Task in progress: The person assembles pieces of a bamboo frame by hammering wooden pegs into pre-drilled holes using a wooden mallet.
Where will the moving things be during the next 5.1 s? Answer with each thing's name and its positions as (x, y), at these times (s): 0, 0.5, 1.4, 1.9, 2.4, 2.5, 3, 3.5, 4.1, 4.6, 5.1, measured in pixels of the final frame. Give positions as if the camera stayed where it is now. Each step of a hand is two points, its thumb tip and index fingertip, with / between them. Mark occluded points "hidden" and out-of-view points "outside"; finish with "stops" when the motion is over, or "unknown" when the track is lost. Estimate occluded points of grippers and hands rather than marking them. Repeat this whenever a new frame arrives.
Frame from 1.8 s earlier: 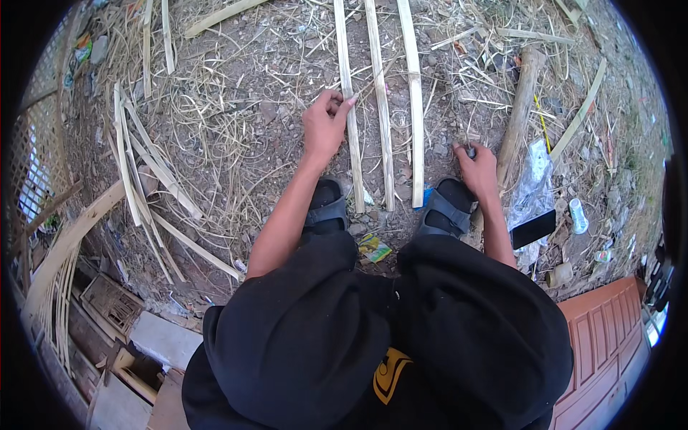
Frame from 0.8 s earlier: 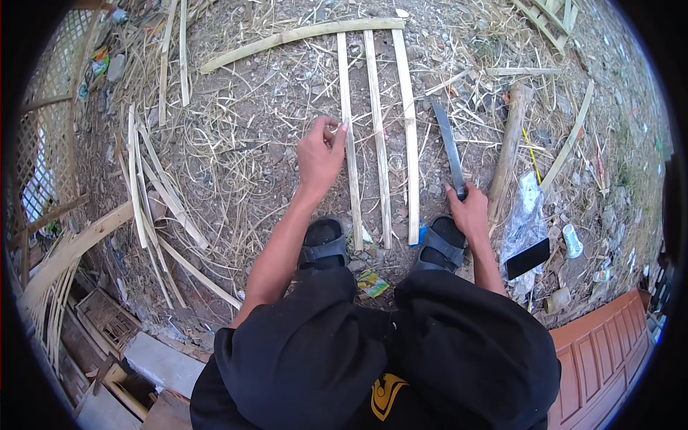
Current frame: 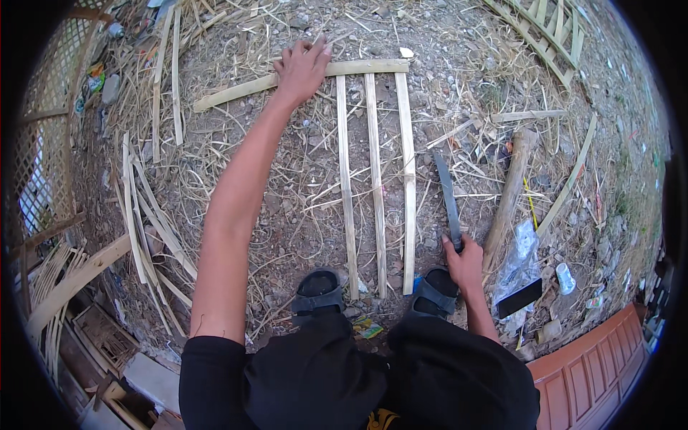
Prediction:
machete with black handle: (449, 202) (449, 203) (443, 226) stops
small nail: hidden hidden hidden hidden (542, 255) (544, 245) (434, 241) (376, 119) (341, 60) stops
left hand: (330, 54)/(323, 46) (344, 68)/(334, 62) (326, 63)/(319, 51) (303, 120)/(300, 111) (343, 162)/(342, 152) (369, 176)/(368, 166) (427, 243)/(434, 229) (371, 125)/(368, 116) (339, 63)/(332, 57) stops
right hand: (445, 237)/(455, 246) (445, 238)/(455, 248) (519, 266)/(524, 263) (518, 263)/(518, 266) (540, 256)/(543, 254) (543, 249)/(547, 245) (435, 243)/(436, 236) (493, 229)/(490, 230) (488, 246)/(508, 238) stops

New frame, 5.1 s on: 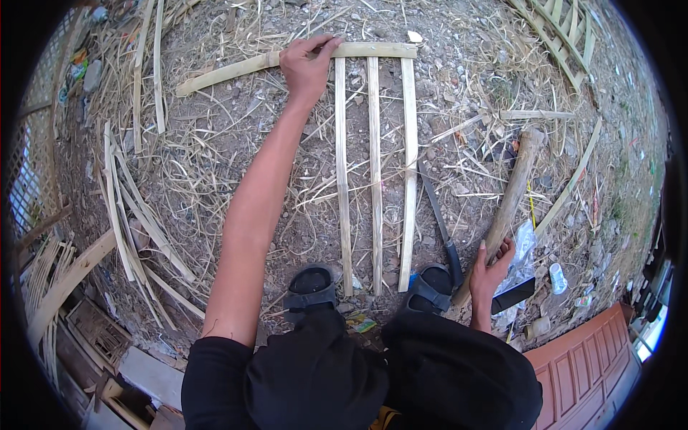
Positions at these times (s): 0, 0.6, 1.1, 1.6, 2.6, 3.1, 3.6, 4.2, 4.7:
thick wooden log mallet: (507, 211) (508, 209) (508, 209) (479, 167) (393, 117) (393, 128) (402, 121) (401, 114) (392, 125)
left hand: (339, 42)/(329, 35) (339, 41)/(330, 36) (340, 43)/(332, 41) (340, 47)/(333, 43) (346, 48)/(342, 44) stops
right hand: (485, 244)/(506, 237) (485, 244)/(507, 237) (482, 245)/(506, 242) (466, 218)/(492, 190) (397, 172)/(417, 121) (398, 173)/(412, 123) (405, 172)/(423, 119) (406, 174)/(434, 120) (400, 174)/(417, 121)

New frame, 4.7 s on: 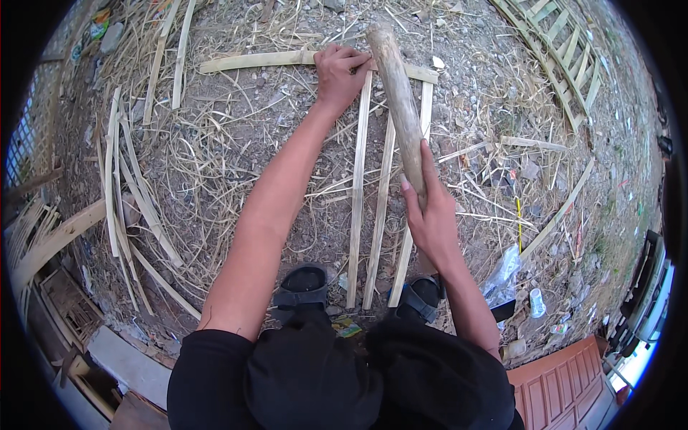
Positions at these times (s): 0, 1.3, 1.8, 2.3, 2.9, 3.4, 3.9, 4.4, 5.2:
thick wooden log mallet: (409, 140) (423, 138) (477, 179) (470, 192) (466, 194) (465, 196) (463, 197) (457, 170) (413, 150)
left hand: (369, 65)/(367, 59) (372, 64)/(368, 60) (376, 97)/(360, 78) (370, 96)/(361, 79) (365, 97)/(359, 79) (367, 93)/(360, 75) (381, 87)/(363, 62) (386, 88)/(374, 62) (390, 96)/(373, 61)
right hand: (409, 186)/(432, 139) (416, 190)/(446, 148) (458, 210)/(487, 184) (456, 218)/(483, 194) (452, 220)/(479, 196) (452, 221)/(480, 198) (449, 222)/(478, 198) (447, 209)/(476, 177) (409, 196)/(429, 157)

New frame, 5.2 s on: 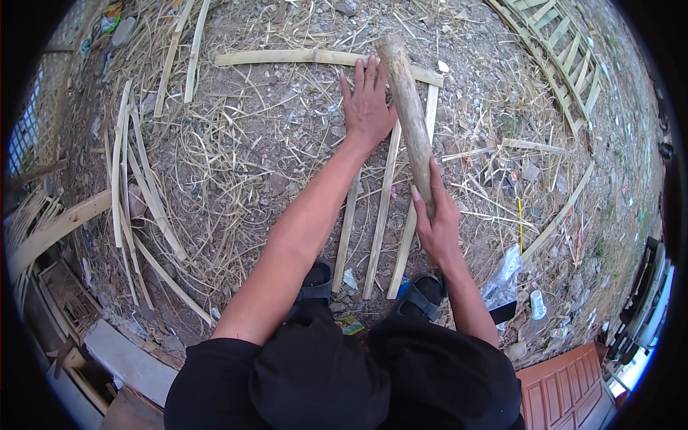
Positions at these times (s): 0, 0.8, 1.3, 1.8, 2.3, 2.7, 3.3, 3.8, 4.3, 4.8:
thick wooden log mallet: (418, 148) (422, 148) (433, 135) (480, 174) (491, 210) (488, 207) (486, 204) (470, 177) (464, 172) (431, 127)
left hand: (395, 98)/(380, 63) (396, 95)/(378, 60) (400, 93)/(380, 60) (378, 84)/(368, 60) (365, 68)/(367, 52) (367, 71)/(371, 58) (368, 69)/(372, 57) (390, 79)/(366, 47) (404, 98)/(383, 55) (401, 99)/(387, 60)
right hand: (414, 193)/(433, 155) (420, 186)/(441, 148) (423, 182)/(444, 144) (462, 213)/(490, 185) (477, 232)/(502, 213) (473, 229)/(497, 210) (471, 229)/(494, 208) (456, 214)/(483, 186) (450, 215)/(477, 183) (425, 188)/(452, 145)

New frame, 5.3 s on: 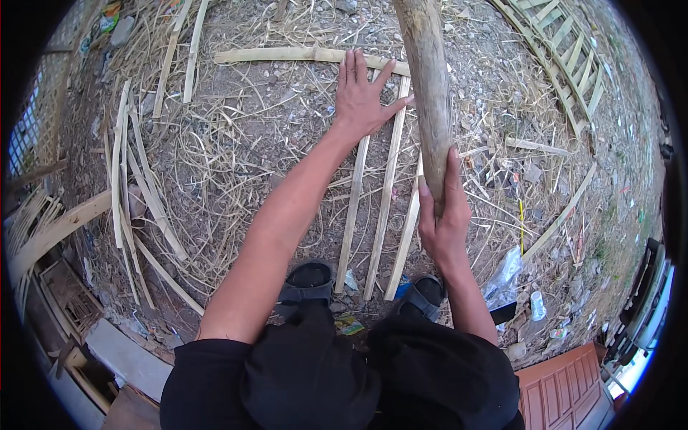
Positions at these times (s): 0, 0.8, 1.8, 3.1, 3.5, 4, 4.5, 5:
thick wooden log mallet: (433, 124) (421, 167) (404, 146) (421, 137) (419, 142) (408, 162) (407, 161) (425, 155)
right hand: (422, 184)/(453, 146) (412, 209)/(435, 171) (406, 184)/(420, 141) (414, 183)/(443, 143) (409, 186)/(436, 147) (405, 201)/(426, 162) (403, 199)/(423, 160) (416, 196)/(439, 160)

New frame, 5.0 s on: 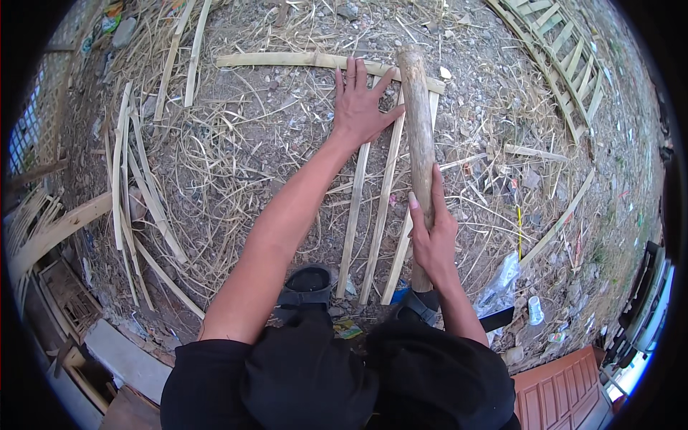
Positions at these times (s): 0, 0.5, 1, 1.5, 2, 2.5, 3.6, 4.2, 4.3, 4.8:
thick wooden log mallet: (423, 161) (422, 172) (429, 181) (425, 176) (431, 172) (418, 148) (413, 156) (412, 168) stops
left hand: (401, 109)/(389, 70) (401, 110)/(369, 64) (403, 103)/(372, 60) (400, 90)/(370, 57) (410, 110)/(396, 71) (402, 110)/(390, 73) (400, 112)/(390, 75) (396, 105)/(389, 74) stops
right hand: (413, 202)/(436, 166) (415, 211)/(437, 177) (420, 218)/(443, 185) (416, 213)/(440, 179) (420, 212)/(444, 180) (408, 200)/(434, 160) (406, 188)/(430, 152) (407, 204)/(427, 168) stops

